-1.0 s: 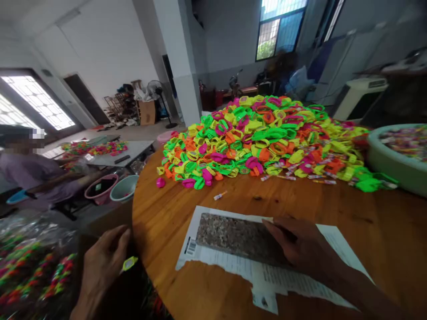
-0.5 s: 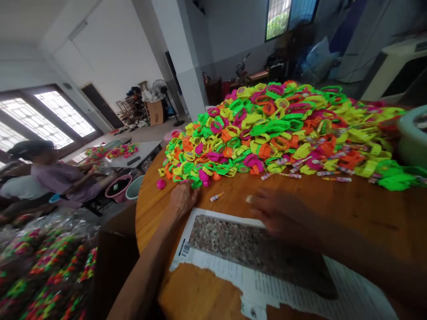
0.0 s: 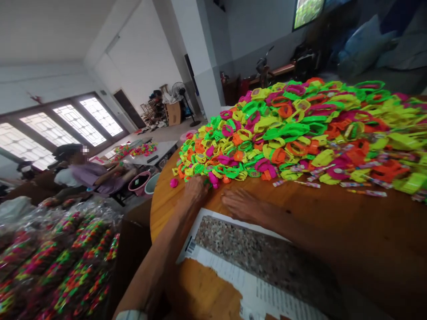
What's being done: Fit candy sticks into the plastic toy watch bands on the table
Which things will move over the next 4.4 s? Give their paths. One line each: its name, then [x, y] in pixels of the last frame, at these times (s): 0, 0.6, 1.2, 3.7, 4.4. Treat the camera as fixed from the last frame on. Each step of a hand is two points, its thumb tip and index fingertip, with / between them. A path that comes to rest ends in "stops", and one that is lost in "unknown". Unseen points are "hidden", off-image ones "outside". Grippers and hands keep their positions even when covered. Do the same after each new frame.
green toy watch band: [213, 195] [225, 210] [239, 222] hidden hidden
wrapped candy stick: [237, 217] [257, 244] [257, 243] hidden hidden
left hand: [209, 185]/[207, 182] [224, 208]/[224, 199] [231, 217]/[234, 218] [209, 183]/[217, 177] [239, 233]/[244, 231]

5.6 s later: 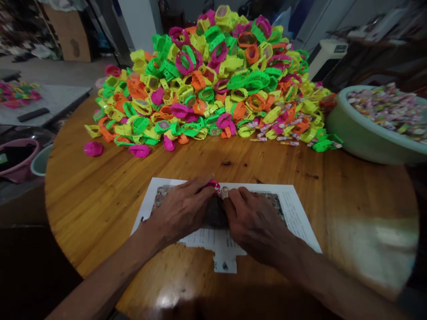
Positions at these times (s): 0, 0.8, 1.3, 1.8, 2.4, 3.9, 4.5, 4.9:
pink toy watch band: [168, 143] [168, 143] [168, 143] [150, 152] [207, 188] [207, 188] [206, 184] [28, 288]
wrapped candy stick: hidden hidden hidden [237, 190] [228, 199] [218, 192] [215, 191] [37, 254]
right hand: [236, 211]/[228, 210] [257, 141]/[258, 143] [258, 146]/[258, 152] [245, 195]/[241, 198] [236, 207]/[233, 208] [233, 209]/[225, 210] [225, 203]/[225, 206] [230, 133]/[230, 129]

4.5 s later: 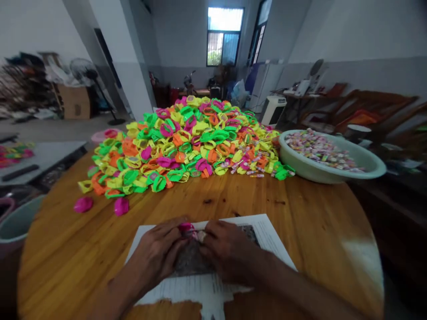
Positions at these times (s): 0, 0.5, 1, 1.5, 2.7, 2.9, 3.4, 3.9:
pink toy watch band: [187, 229] outside hidden hidden hidden hidden hidden hidden
pink toy watch band: [121, 206] [121, 206] [115, 214] [125, 218] [199, 222] [189, 232] [186, 237] [185, 237]
wrapped candy stick: [197, 235] outside hidden hidden hidden hidden hidden hidden
wrapped candy stick: hidden hidden hidden [224, 169] [208, 239] [209, 239] [200, 235] [200, 235]
left hand: [180, 242]/[187, 235] outside [118, 208]/[111, 222] [133, 218]/[130, 223] [202, 223]/[201, 208] [191, 236]/[194, 219] [183, 244]/[196, 229] [190, 242]/[195, 227]
right hand: [207, 246]/[208, 249] [208, 176]/[208, 172] [219, 187]/[217, 181] [231, 177]/[229, 171] [217, 247]/[214, 246] [217, 246]/[214, 247] [208, 244]/[209, 249] [215, 250]/[211, 252]

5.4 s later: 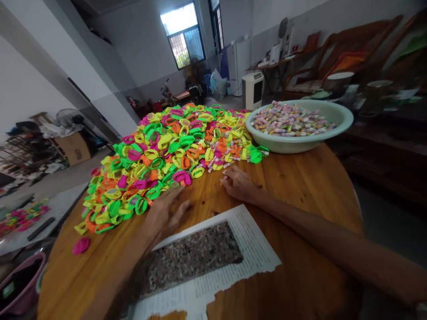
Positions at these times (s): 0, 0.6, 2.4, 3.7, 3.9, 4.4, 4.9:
pink toy watch band: hidden hidden [167, 229] [171, 243] [170, 245] [170, 248] [171, 245]
wrapped candy stick: hidden hidden [225, 179] [182, 240] [182, 240] [186, 240] [182, 243]
right hand: [224, 179]/[225, 178] [222, 181]/[225, 180] [225, 184]/[225, 182] [187, 244]/[188, 248] [187, 247]/[186, 248] [194, 249]/[196, 249] [190, 252]/[191, 254]

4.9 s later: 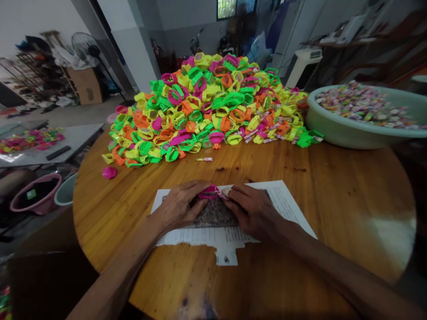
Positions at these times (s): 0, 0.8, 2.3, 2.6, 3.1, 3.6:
green toy watch band: hidden hidden [170, 154] [175, 157] [198, 190] [199, 194]
wrapped candy stick: [205, 159] [205, 159] hidden [216, 175] [217, 196] [212, 196]
left hand: [205, 200]/[214, 186] [208, 199]/[213, 185] [170, 158]/[168, 162] [168, 161]/[170, 157] [190, 202]/[198, 195] [195, 202]/[200, 199]
right hand: [230, 202]/[228, 205] [234, 211]/[228, 212] [214, 165]/[213, 164] [219, 175]/[220, 179] [224, 201]/[223, 203] [219, 203]/[217, 206]

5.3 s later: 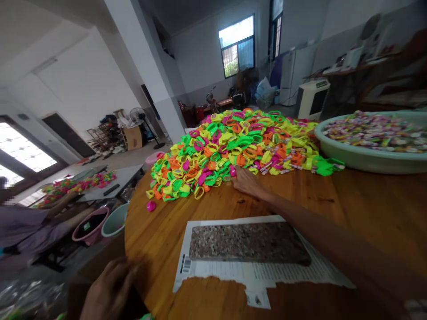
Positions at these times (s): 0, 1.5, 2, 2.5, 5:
left hand: [135, 271]/[137, 265] [222, 219]/[226, 215] [224, 223]/[232, 217] [232, 231]/[236, 218] unknown
right hand: [233, 179]/[235, 173] [273, 178]/[277, 174] [287, 184]/[292, 186] unknown

